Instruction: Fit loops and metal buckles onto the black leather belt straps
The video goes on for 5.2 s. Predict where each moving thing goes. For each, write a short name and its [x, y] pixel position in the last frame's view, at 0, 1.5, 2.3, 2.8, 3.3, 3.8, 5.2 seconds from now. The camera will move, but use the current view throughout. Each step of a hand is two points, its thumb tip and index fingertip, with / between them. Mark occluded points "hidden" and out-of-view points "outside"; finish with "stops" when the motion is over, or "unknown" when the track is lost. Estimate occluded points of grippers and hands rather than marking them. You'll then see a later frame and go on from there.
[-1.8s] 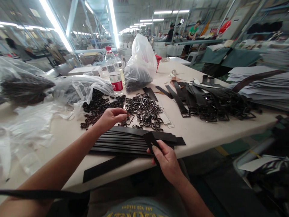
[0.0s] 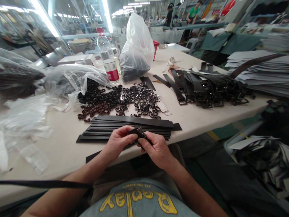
black leather belt strap: [136, 134] [135, 133] [138, 147] [184, 117] [134, 114] [139, 111] [149, 106]
metal belt buckle: [141, 133] hidden hidden hidden [138, 134] [143, 128] [151, 120]
left hand: [138, 136]/[136, 134] [142, 139]/[137, 135] [135, 153]/[135, 148] [134, 148]/[135, 151] [139, 136]/[140, 138] [145, 136]/[144, 140] [132, 112]/[133, 112]

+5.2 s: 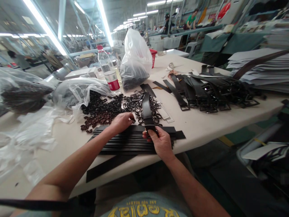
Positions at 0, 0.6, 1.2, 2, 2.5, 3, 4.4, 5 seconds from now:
black leather belt strap: [148, 115] [146, 113] [141, 118] [143, 119] [145, 118] [137, 120] [143, 115] [137, 120]
metal belt buckle: [151, 129] [148, 128] [144, 131] [148, 132] [149, 131] [145, 134] stops
small black belt loop: [133, 121] [136, 128] [135, 130] [135, 133] [136, 130] [139, 131] [146, 127] [141, 129]
left hand: [132, 121]/[134, 121] [140, 129]/[139, 129] [136, 131]/[137, 133] [138, 133]/[140, 132] [136, 127]/[138, 128] [138, 129]/[141, 129] [141, 135]/[144, 125] [133, 121]/[141, 125]
right hand: [148, 129]/[146, 131] [146, 130]/[143, 130] [143, 133]/[141, 134] [146, 134]/[144, 135] [146, 133]/[143, 133] [140, 136]/[140, 139] [146, 133]/[144, 133] [142, 135]/[143, 138]

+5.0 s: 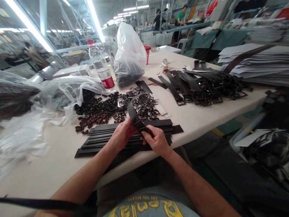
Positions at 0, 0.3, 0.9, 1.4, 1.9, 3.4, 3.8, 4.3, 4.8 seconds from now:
black leather belt strap: [135, 118] [125, 116] [127, 118] [124, 120] [126, 121] [120, 122] [126, 118] stops
metal belt buckle: [145, 131] [144, 131] [144, 135] hidden hidden [144, 139] stops
left hand: [132, 118]/[139, 122] [136, 124]/[139, 124] [141, 128]/[144, 125] [142, 130]/[145, 131] [140, 128]/[143, 129] [138, 130]/[139, 131] [137, 125]/[138, 127] [136, 127]/[135, 124] [138, 126]/[134, 124]
right hand: [142, 132]/[143, 135] [140, 131]/[140, 134] [143, 129]/[141, 131] [142, 133]/[136, 127] [138, 138]/[138, 133] [140, 135]/[143, 138] [145, 129]/[143, 130] [143, 130]/[139, 128] [142, 131]/[141, 132]

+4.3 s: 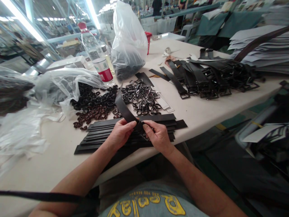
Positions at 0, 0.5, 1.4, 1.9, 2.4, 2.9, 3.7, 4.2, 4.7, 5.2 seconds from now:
black leather belt strap: [127, 113] [128, 113] [130, 111] [130, 111] [130, 111] [130, 110] [130, 110] [130, 110] [128, 111] [131, 109]
left hand: [137, 123]/[136, 119] [139, 122]/[135, 119] [140, 124]/[136, 125] [138, 123]/[134, 125] [140, 125]/[138, 127] [139, 122]/[139, 123] [139, 124]/[139, 123] [137, 122]/[136, 126] [142, 125]/[137, 124] [140, 124]/[138, 119]
right hand: [144, 126]/[140, 124] [143, 127]/[142, 128] [144, 126]/[143, 126] [142, 126]/[143, 128] [144, 126]/[144, 128] [145, 125]/[144, 125] [144, 126]/[144, 126] stops

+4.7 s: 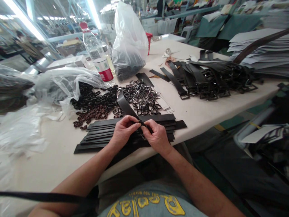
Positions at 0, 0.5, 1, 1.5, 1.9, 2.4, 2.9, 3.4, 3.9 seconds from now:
black leather belt strap: [129, 111] [132, 108] [128, 111] [126, 111] [115, 108] [114, 109] [116, 109] [116, 108] [110, 110]
metal belt buckle: [144, 133] [146, 132] [146, 132] [147, 126] hidden hidden hidden [141, 123] hidden
left hand: [142, 125]/[137, 124] [140, 124]/[139, 118] [136, 118]/[137, 119] [139, 123]/[136, 118] [134, 120]/[131, 115] [131, 118]/[127, 113] [133, 119]/[129, 114] [131, 117]/[133, 113] [131, 118]/[134, 115]
right hand: [142, 126]/[143, 128] [145, 125]/[145, 127] [144, 126]/[145, 129] [141, 123]/[142, 124] [136, 121]/[132, 114] [131, 120]/[134, 112] [132, 122]/[134, 114] [137, 121]/[137, 124] [134, 122]/[132, 119]

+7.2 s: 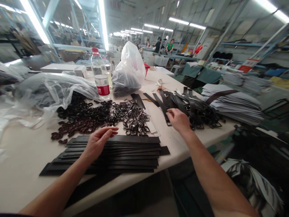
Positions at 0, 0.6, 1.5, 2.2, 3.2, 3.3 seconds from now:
black leather belt strap: [129, 139] [126, 134] [120, 135] [120, 128] [154, 148] [155, 149]
left hand: [113, 130]/[116, 130] [119, 138]/[123, 140] [127, 153]/[132, 154] [121, 137]/[126, 141] [114, 132]/[119, 128] [115, 133]/[119, 128]
right hand: [169, 113]/[168, 112] [137, 135]/[138, 137] [119, 138]/[121, 137] [128, 133]/[129, 130] [117, 142]/[121, 135] [119, 142]/[123, 136]

